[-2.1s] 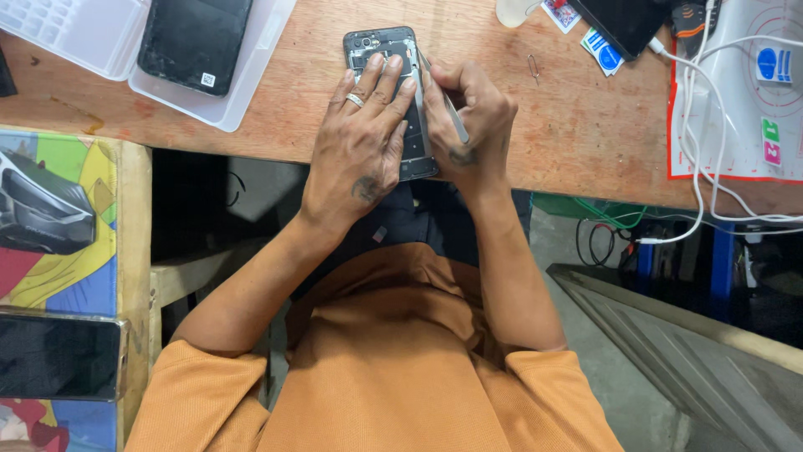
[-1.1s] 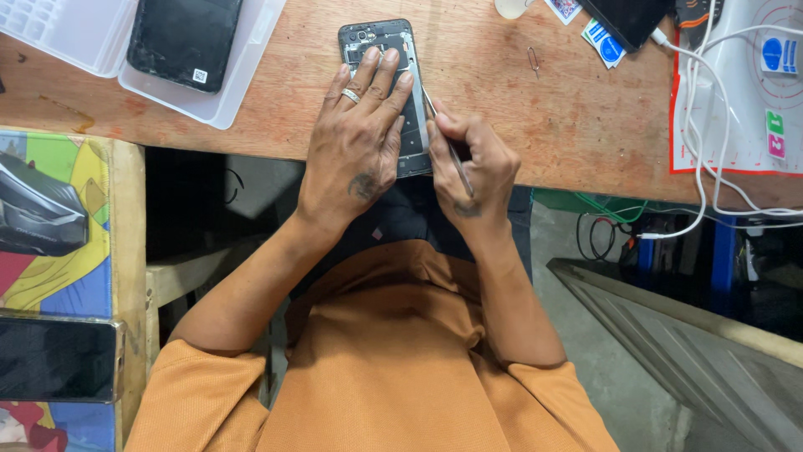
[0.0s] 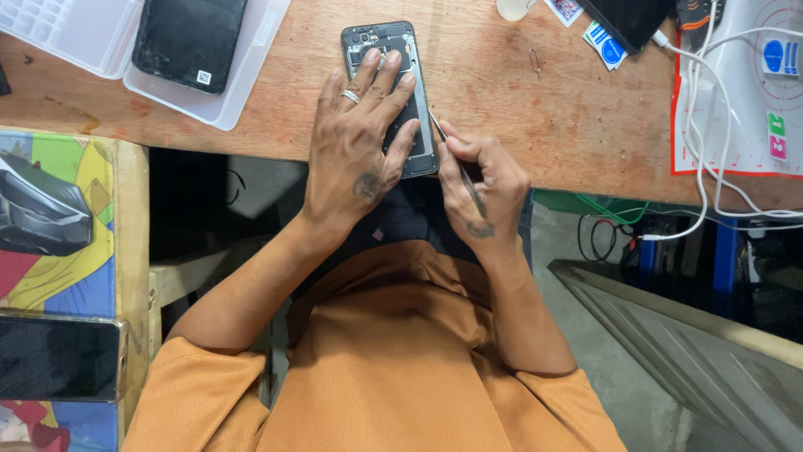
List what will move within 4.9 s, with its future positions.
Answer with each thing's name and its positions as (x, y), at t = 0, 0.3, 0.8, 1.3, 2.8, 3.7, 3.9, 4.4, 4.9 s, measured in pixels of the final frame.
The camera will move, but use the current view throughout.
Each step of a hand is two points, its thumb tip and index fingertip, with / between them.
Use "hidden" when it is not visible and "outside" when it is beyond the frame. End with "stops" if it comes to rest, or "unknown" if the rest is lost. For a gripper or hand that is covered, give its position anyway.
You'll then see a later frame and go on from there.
opened phone with exposed internals: (389, 100) (391, 104) (391, 101) (391, 103) (388, 101) (392, 106) (393, 103) (384, 89) (356, 38)
metal tweezers: (458, 164) (455, 118) (455, 98) (450, 101) (471, 103) (495, 109) (433, 90) (516, 94) (412, 212)
left hand: (412, 124)/(410, 77) (417, 126)/(412, 79) (417, 126)/(412, 79) (416, 129)/(411, 82) (410, 127)/(407, 78) (429, 194)/(406, 95) (425, 197)/(404, 92) (395, 168)/(403, 107) (377, 97)/(355, 41)
right hand: (442, 140)/(451, 140) (439, 100)/(446, 101) (439, 79)/(445, 81) (434, 74)/(441, 82) (451, 86)/(453, 84) (463, 92)/(451, 105) (422, 109)/(421, 95) (485, 101)/(479, 77) (412, 178)/(400, 146)

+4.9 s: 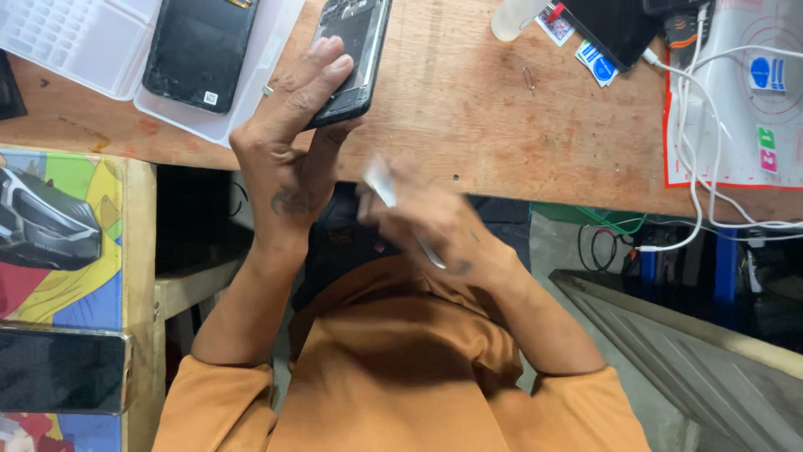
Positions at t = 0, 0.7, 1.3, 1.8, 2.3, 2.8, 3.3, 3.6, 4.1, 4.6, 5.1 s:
opened phone with exposed internals: (349, 53) (353, 56) (406, 126) (364, 134) stops
metal tweezers: (408, 220) (400, 168) (479, 93) (498, 98) (484, 183) (479, 191) (460, 176) (458, 134) (457, 128) (452, 135) (441, 136)
left hand: (370, 109)/(347, 55) (374, 119)/(355, 67) (383, 207)/(416, 169) (405, 170)/(395, 113) (423, 160)/(408, 91) (423, 158)/(399, 81) (425, 158)/(401, 83) (423, 157)/(403, 80) (424, 158)/(402, 79) (423, 161)/(373, 50) (424, 158)/(374, 54)
right hand: (408, 186)/(395, 155) (401, 151)/(378, 124) (421, 132)/(451, 76) (471, 105)/(473, 68) (486, 166)/(475, 153) (474, 173)/(466, 160) (451, 172)/(450, 157) (445, 132)/(444, 116) (444, 117)/(442, 110) (432, 122)/(435, 108) (426, 123)/(427, 113)

